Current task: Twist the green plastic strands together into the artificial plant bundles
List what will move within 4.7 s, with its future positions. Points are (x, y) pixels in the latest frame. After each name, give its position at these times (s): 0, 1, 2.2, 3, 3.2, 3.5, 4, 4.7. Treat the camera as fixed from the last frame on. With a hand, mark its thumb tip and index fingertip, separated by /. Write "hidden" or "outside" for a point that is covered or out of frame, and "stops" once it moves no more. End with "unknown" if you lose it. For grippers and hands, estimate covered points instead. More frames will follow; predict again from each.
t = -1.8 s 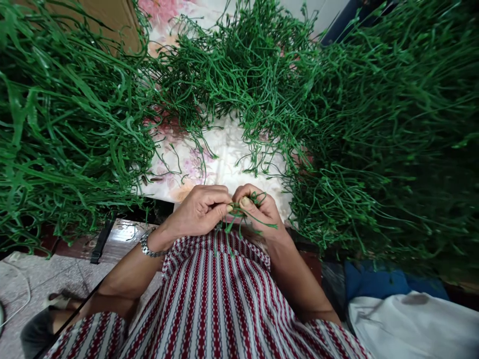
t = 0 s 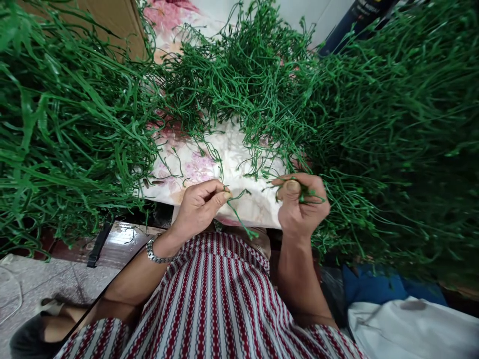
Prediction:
small bunch of green plastic strands: (238, 207) (244, 203) (251, 210) (248, 198) (251, 218) (344, 226) hidden hidden
left hand: (231, 194)/(227, 202) (236, 198)/(235, 207) (237, 217)/(240, 222) (239, 190)/(239, 199) (211, 171)/(214, 182) (193, 163)/(198, 161) (204, 180)/(208, 160) (260, 150)/(260, 153)
right hand: (289, 181)/(283, 178) (239, 202)/(237, 207) (257, 185)/(256, 201) (235, 200)/(235, 197) (236, 212)/(239, 222) (324, 211)/(324, 211) (340, 210)/(372, 184) (318, 204)/(353, 175)

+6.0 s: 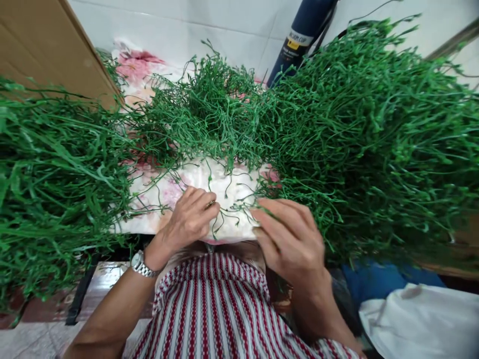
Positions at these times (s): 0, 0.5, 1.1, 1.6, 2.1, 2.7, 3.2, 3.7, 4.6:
small bunch of green plastic strands: (225, 211) (198, 217) (202, 247) (128, 283) (167, 248) (193, 225) (200, 232) (212, 227) (214, 220)
left hand: (205, 208)/(217, 211) (203, 196)/(203, 181) (202, 220)/(214, 209) (118, 259)/(132, 241) unknown
right hand: (261, 226)/(252, 212) (210, 228)/(203, 216) (204, 155)/(196, 153) (215, 166)/(207, 159) (241, 193)/(240, 195) (212, 232)/(209, 222) (210, 235)/(207, 236) (225, 224)/(219, 221) (242, 210)/(232, 203)

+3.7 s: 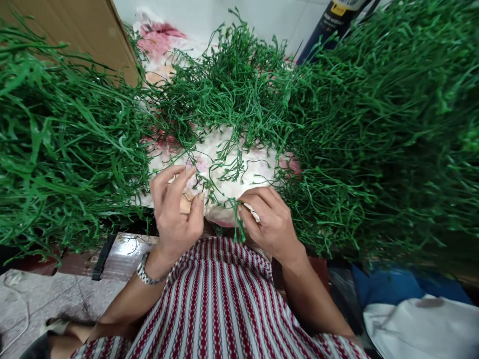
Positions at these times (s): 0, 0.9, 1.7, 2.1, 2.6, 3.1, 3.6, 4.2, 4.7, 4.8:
small bunch of green plastic strands: (231, 207) (232, 201) (228, 210) (228, 213) (228, 219) (226, 217) (224, 215) (229, 219) stops
left hand: (206, 197)/(203, 173) (212, 200)/(226, 195) (208, 205)/(226, 198) (219, 210)/(232, 203) (229, 216)/(231, 219) (227, 214)/(227, 218) (225, 210)/(228, 212) (228, 216)/(226, 225) (219, 221)/(221, 233) (222, 218)/(222, 229)
right hand: (243, 207)/(237, 204) (264, 192)/(255, 185) (239, 209)/(233, 195) (240, 210)/(236, 203) (236, 220)/(233, 214) (233, 220)/(225, 208) (233, 218)/(227, 213) (231, 222)/(231, 224) (242, 224)/(239, 230) (245, 220)/(241, 227)

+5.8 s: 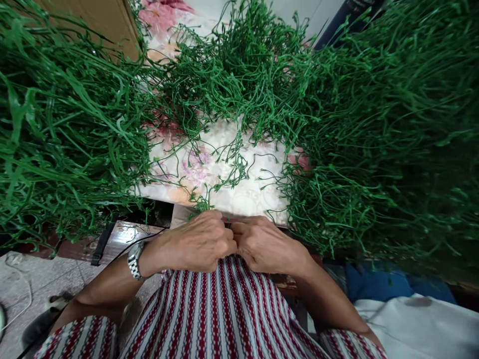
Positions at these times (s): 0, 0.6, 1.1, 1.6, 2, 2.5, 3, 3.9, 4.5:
small bunch of green plastic strands: (227, 210) (219, 204) (238, 183) (238, 184) (238, 188) (237, 190) (237, 198) (236, 195) (238, 191)
left hand: (221, 243)/(219, 254) (223, 193)/(237, 195) (239, 181)/(245, 163) (228, 182)/(234, 176) (230, 186)/(231, 189) (232, 189)/(231, 193) (230, 198)/(230, 204) (232, 196)/(229, 199) (230, 191)/(225, 196)
right hand: (237, 246)/(243, 252) (255, 189)/(245, 182) (243, 185)/(244, 184) (246, 183)/(245, 183) (243, 185)/(239, 184) (237, 194)/(233, 189) (231, 203)/(234, 203) (233, 197)/(235, 199) (237, 193)/(233, 194)

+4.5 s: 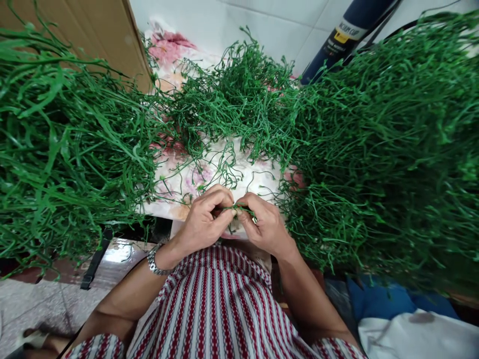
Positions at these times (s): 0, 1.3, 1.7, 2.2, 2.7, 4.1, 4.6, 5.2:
small bunch of green plastic strands: (239, 210) (232, 208) (232, 206) (240, 220) (243, 206) (244, 220) (249, 202) (237, 204)
left hand: (232, 210)/(228, 215) (229, 204)/(230, 206) (227, 204)/(230, 211) (235, 212)/(227, 222) (233, 202)/(227, 205) (238, 214)/(228, 224) (237, 196)/(232, 205) (236, 195)/(232, 202)
right hand: (239, 212)/(235, 213) (242, 208)/(235, 207) (240, 209)/(235, 209) (239, 218)/(240, 225) (246, 205)/(241, 198) (236, 221)/(246, 229) (267, 194)/(259, 199) (240, 208)/(235, 203)

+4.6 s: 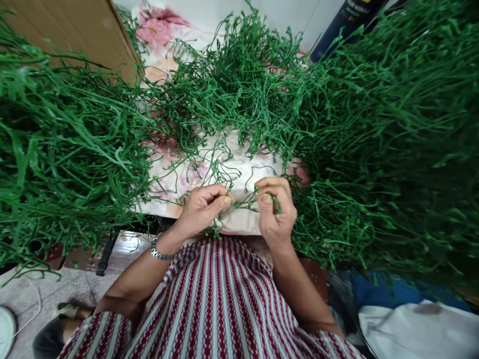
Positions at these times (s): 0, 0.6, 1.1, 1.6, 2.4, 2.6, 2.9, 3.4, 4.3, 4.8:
small bunch of green plastic strands: (243, 202) (232, 204) (239, 212) (240, 207) (232, 218) (252, 210) (243, 207) (273, 197) hidden hidden
left hand: (231, 197)/(227, 205) (230, 195)/(226, 202) (234, 204)/(221, 217) (229, 196)/(222, 207) (220, 216)/(217, 226) (226, 215)/(224, 224) (218, 197)/(219, 203) (215, 199)/(217, 204) (227, 210)/(236, 196) (231, 210)/(233, 214)
right hand: (262, 195)/(254, 199) (234, 209)/(230, 203) (235, 211)/(236, 218) (239, 207)/(239, 206) (243, 213)/(237, 216) (252, 204)/(250, 202) (239, 217)/(245, 186) (281, 195)/(279, 198) (237, 208)/(232, 197) (239, 216)/(233, 200)

